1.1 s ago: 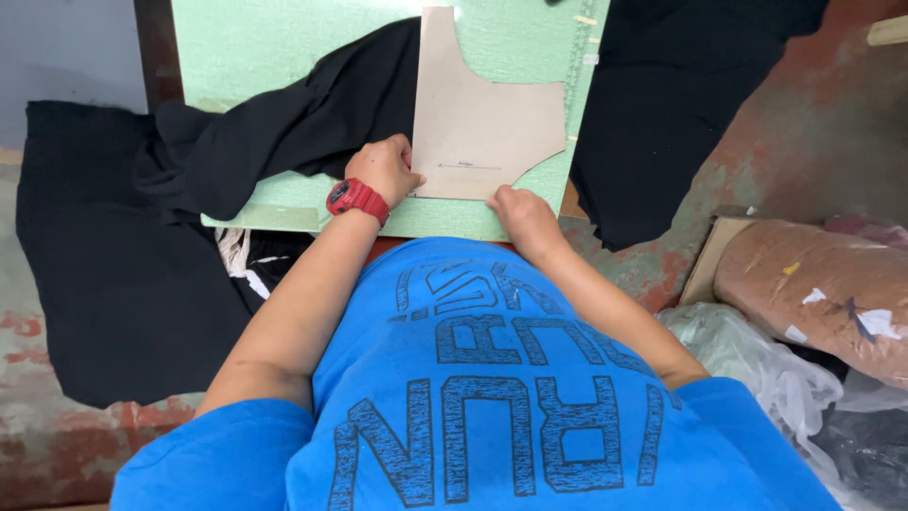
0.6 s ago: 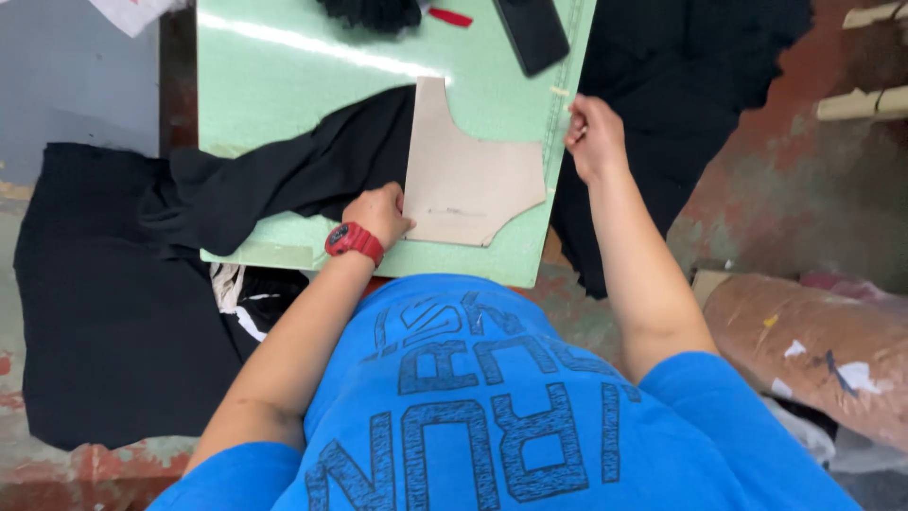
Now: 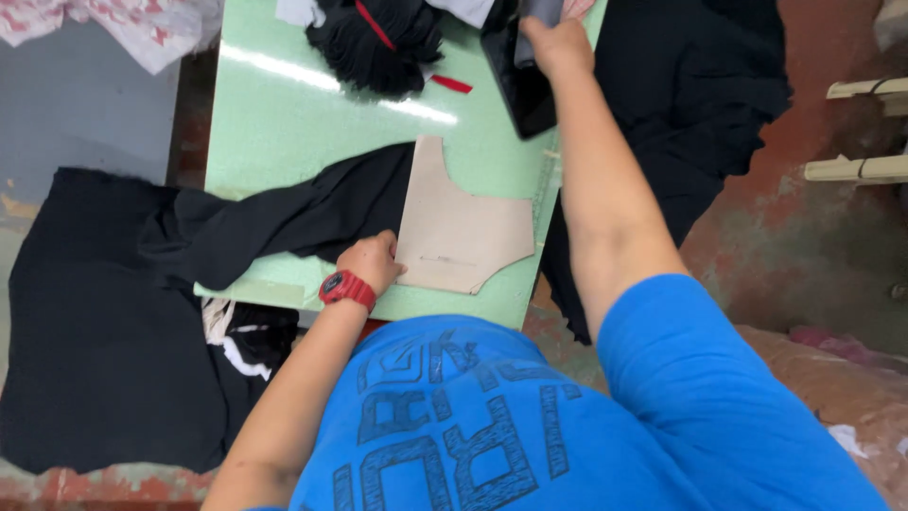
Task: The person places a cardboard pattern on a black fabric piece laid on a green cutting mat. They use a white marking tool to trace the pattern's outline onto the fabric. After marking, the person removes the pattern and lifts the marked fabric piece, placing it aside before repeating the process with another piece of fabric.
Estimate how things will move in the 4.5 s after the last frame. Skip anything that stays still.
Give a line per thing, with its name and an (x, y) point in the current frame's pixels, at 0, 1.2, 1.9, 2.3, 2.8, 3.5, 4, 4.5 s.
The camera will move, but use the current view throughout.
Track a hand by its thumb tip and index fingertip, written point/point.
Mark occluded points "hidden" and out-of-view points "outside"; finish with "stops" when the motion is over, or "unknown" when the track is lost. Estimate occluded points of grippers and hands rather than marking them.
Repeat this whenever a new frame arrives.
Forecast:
cardboard pattern: (457, 233) (466, 235) (429, 124) (451, 17) (451, 90) stops
black fabric piece: (298, 217) (298, 217) (298, 217) (298, 217) (374, 238) (133, 366) (306, 277) (317, 170)
gray cylindrical weight: (536, 26) (408, 302) (560, 152) (514, 138) (504, 162) (504, 162) (504, 162) hidden
left hand: (403, 270)/(389, 259) (415, 266)/(402, 261) (381, 170)/(372, 166) (396, 91)/(373, 76) (361, 201)/(356, 203) outside outside outside
right hand: (522, 19)/(548, 21) (412, 315)/(415, 287) (528, 159)/(558, 154) (498, 160)/(539, 142) (383, 158)/(370, 171) (441, 231)/(441, 230) (653, 192)/(632, 186) (778, 93)/(751, 125)

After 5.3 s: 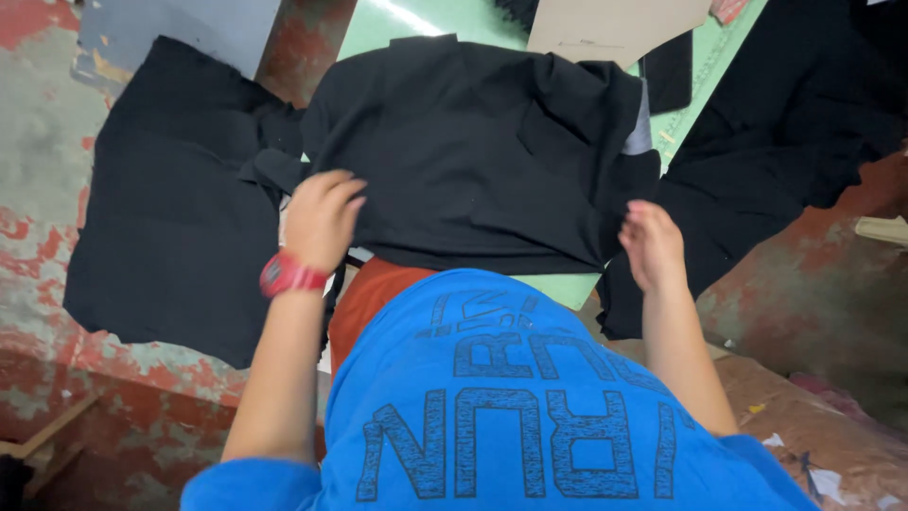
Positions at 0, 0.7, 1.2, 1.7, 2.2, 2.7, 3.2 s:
black fabric piece: (475, 153) (475, 153) (475, 153) (475, 153) (475, 153) (475, 166) (604, 289)
small white marking tool: hidden (499, 141) (495, 144) (482, 185) (584, 195) hidden hidden
left hand: (363, 198)/(363, 185) (446, 210)/(452, 129) (448, 211)/(452, 130) (447, 212)/(450, 131) (381, 180)/(323, 130) (352, 213)/(324, 223) (883, 155)/(826, 129)
right hand: (626, 213)/(628, 209) (503, 141)/(499, 137) (499, 145)/(499, 144) (485, 188)/(483, 185) (586, 198)/(586, 193) (583, 249)/(597, 254) (744, 380)/(742, 343)

